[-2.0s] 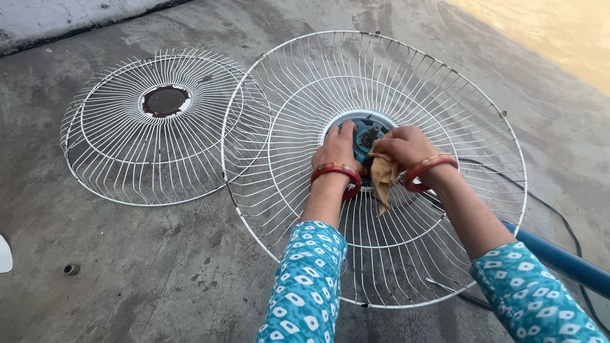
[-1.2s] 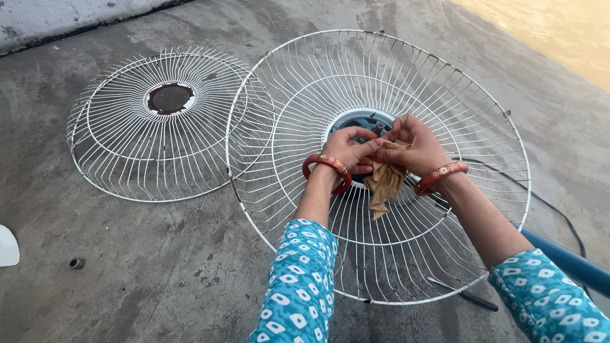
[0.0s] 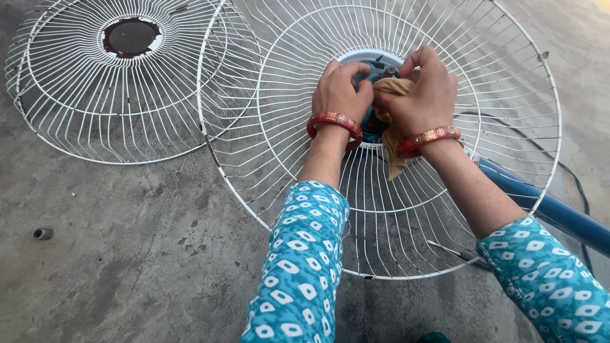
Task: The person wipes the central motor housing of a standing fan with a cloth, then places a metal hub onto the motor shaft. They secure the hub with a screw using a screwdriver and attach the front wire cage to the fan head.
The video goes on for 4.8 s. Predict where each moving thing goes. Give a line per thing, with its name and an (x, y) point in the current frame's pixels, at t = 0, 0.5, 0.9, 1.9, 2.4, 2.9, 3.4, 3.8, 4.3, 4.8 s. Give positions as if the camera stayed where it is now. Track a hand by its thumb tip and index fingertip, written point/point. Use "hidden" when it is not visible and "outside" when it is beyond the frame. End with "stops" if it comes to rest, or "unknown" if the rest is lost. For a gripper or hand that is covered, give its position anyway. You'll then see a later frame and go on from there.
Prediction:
tan cleaning cloth: (393, 124) (405, 116) (415, 91) (389, 61) (406, 78) (394, 62) (396, 81) (395, 87) (397, 82) (398, 81)
left hand: (363, 84)/(367, 73) (352, 69)/(354, 67) (355, 69)/(357, 67) (357, 73)/(356, 69) (358, 73)/(355, 70) (358, 72)/(354, 67) (359, 73)/(355, 70) (358, 80)/(383, 60) (388, 80)/(377, 77) (393, 69)/(378, 66)
right hand: (378, 89)/(408, 74) (376, 93)/(407, 57) (395, 53)/(394, 35) (379, 64)/(376, 54) (389, 88)/(396, 79) (383, 65)/(379, 55) (395, 84)/(398, 87) (397, 84)/(397, 78) (386, 82)/(393, 76) (390, 79)/(393, 75)

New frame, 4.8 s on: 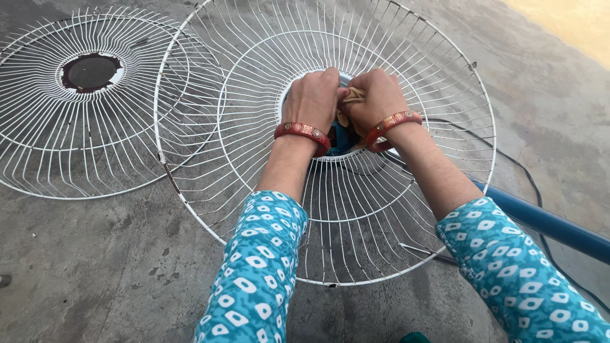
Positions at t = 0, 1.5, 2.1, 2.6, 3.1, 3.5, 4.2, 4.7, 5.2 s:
tan cleaning cloth: (351, 99) (352, 101) (351, 104) (345, 105) (326, 118) (320, 113) (348, 106) (349, 85) (354, 96)
left hand: (344, 89)/(330, 86) (342, 91)/(337, 87) (342, 99)/(340, 85) (338, 85)/(329, 87) (304, 107)/(310, 95) (302, 101)/(311, 93) (312, 122)/(320, 88) (310, 125)/(313, 97) (315, 129)/(314, 105)
right hand: (343, 97)/(346, 93) (343, 104)/(345, 94) (335, 115)/(349, 102) (331, 115)/(347, 108) (332, 117)/(329, 116) (327, 114)/(327, 112) (356, 107)/(345, 97) (347, 89)/(349, 80) (342, 101)/(349, 96)

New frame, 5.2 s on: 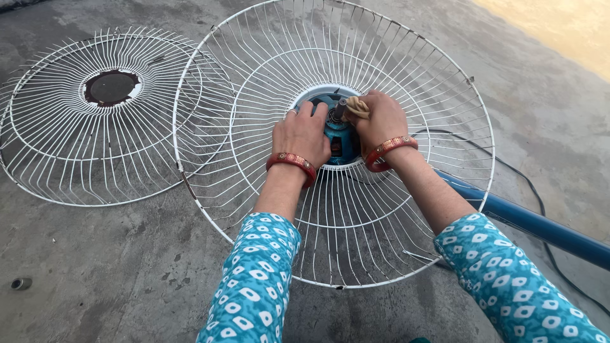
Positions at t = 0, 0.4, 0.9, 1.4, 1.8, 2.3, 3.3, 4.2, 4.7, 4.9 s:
tan cleaning cloth: (357, 108) (375, 120) (479, 161) (572, 255) (566, 294) (559, 263) (567, 309) stops
round metal hub plate: hidden hidden (477, 260) (477, 260) (477, 260) (477, 260) (482, 257) (514, 250) (495, 209) (469, 184)
left hand: (321, 139)/(319, 116) (363, 144)/(348, 129) (435, 159)/(430, 135) (526, 221)/(523, 222) (541, 268)/(543, 268) (481, 252)/(488, 238) (470, 238)/(484, 230) (509, 238)/(518, 232) (496, 230)/(499, 196) (471, 207)/(472, 174)
right hand: (346, 112)/(353, 107) (363, 129)/(362, 127) (457, 142)/(448, 143) (559, 248)/(560, 240) (574, 296)/(576, 289) (510, 270)/(524, 259) (483, 265)/(505, 251) (533, 254)/(535, 245) (509, 213)/(512, 200) (482, 187)/(484, 173)

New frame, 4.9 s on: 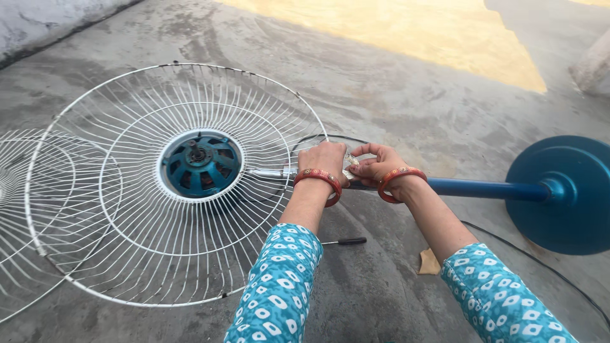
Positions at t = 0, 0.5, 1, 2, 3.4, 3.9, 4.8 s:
round metal hub plate: (350, 168) (249, 139) (204, 149) (215, 157) stops
left hand: (347, 186)/(340, 159) (254, 160)/(234, 137) (210, 166)/(185, 139) (222, 172)/(197, 150) (218, 175)/(201, 161) (219, 176)/(198, 153) (218, 176)/(196, 146)
right hand: (352, 167)/(353, 155) (261, 141)/(255, 129) (218, 155)/(210, 136) (229, 159)/(223, 143) (229, 166)/(219, 141) (231, 166)/(227, 145) (228, 175)/(223, 146)

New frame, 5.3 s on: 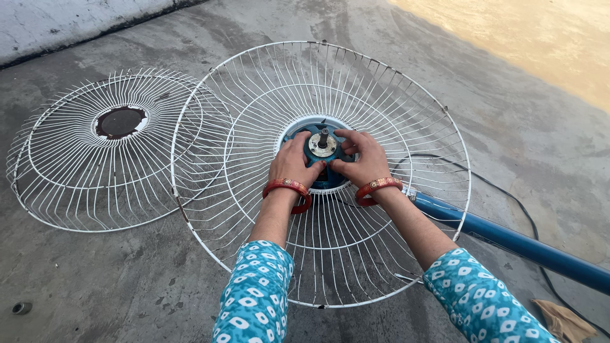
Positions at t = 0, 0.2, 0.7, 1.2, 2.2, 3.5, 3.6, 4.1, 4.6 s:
round metal hub plate: (322, 145) (322, 145) (324, 145) (324, 145) (324, 145) (325, 145) (325, 145) (323, 145) (326, 157)
left hand: (322, 166)/(308, 134) (321, 167)/(308, 137) (322, 168)/(310, 135) (320, 165)/(311, 136) (320, 166)/(311, 135) (321, 166)/(311, 136) (322, 166)/(312, 134) (319, 167)/(305, 129) (297, 159)/(270, 126)
right hand: (333, 165)/(336, 133) (329, 163)/(335, 131) (327, 161)/(334, 137) (328, 161)/(335, 136) (326, 160)/(334, 137) (328, 160)/(334, 136) (329, 160)/(334, 136) (330, 164)/(341, 128) (338, 143)/(359, 108)

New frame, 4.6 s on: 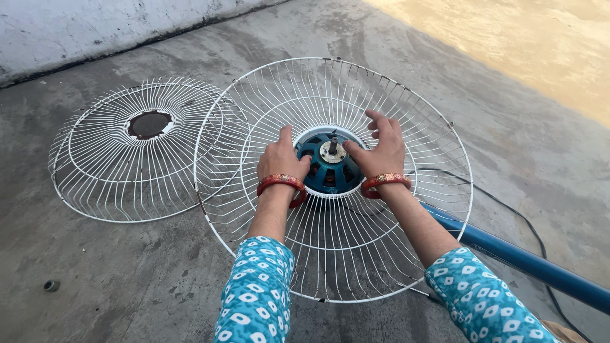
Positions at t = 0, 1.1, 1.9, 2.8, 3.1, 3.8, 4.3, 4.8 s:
small cylindrical metal sleeve: (51, 285) (51, 285) (51, 285) (51, 285) (66, 282) (99, 277) (107, 264) (116, 244)
left hand: (309, 158)/(286, 128) (57, 254)/(36, 242) outside outside outside outside (56, 335)/(57, 308) (79, 311)/(86, 298)
right hand: (347, 146)/(368, 114) (106, 225)/(104, 199) outside outside (72, 311)/(27, 298) (97, 282)/(91, 274) (111, 274)/(105, 261) (116, 257)/(109, 244)

